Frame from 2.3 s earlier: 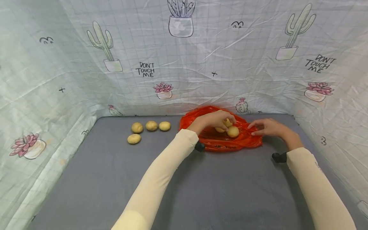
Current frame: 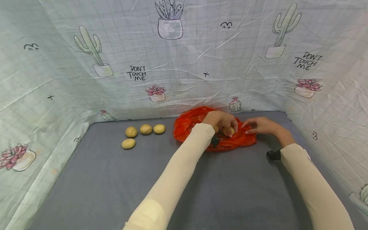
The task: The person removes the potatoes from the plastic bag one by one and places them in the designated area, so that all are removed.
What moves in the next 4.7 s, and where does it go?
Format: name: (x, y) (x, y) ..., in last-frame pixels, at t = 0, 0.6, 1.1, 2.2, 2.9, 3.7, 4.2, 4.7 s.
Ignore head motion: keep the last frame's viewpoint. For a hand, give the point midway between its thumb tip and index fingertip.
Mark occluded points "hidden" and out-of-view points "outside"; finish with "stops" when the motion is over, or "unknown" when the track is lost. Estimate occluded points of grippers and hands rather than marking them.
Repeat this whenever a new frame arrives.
small yellow potato: (229, 131) (229, 131) (229, 130) (221, 131) (202, 131) (183, 131) (175, 133) (172, 134)
left hand: (233, 135) (236, 134) (236, 133) (227, 139) (207, 136) (188, 135) (181, 137) (177, 138)

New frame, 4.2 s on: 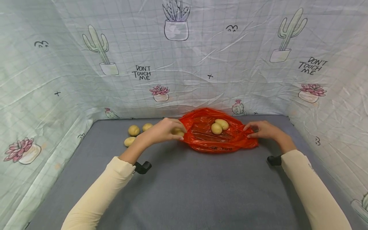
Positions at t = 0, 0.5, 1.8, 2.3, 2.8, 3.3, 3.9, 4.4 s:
small yellow potato: (178, 133) (175, 134) (158, 134) (154, 135) (151, 136) (148, 137) stops
left hand: (184, 137) (180, 138) (163, 138) (159, 138) (156, 139) (153, 139) stops

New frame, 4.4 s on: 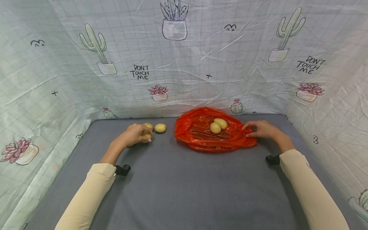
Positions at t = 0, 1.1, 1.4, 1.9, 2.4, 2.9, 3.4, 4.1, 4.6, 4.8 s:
left hand: (150, 138) (147, 139) (148, 139) (148, 139) (148, 139) (152, 134) (168, 130) (187, 126) (192, 127) (195, 127)

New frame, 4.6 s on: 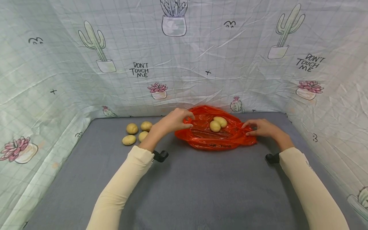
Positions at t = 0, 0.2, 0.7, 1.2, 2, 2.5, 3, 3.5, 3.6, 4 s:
left hand: (192, 124) (195, 124) (201, 121) (204, 119) (214, 121) (219, 129) (219, 130) stops

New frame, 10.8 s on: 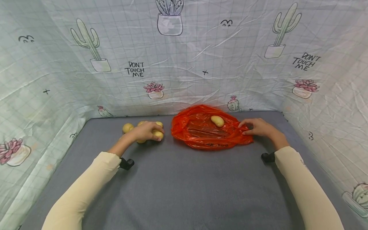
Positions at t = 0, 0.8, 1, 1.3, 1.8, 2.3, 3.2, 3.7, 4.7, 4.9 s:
left hand: (161, 137) (160, 138) (161, 138) (161, 137) (160, 139) (158, 134) (159, 135) (158, 131) (175, 125) (181, 123)

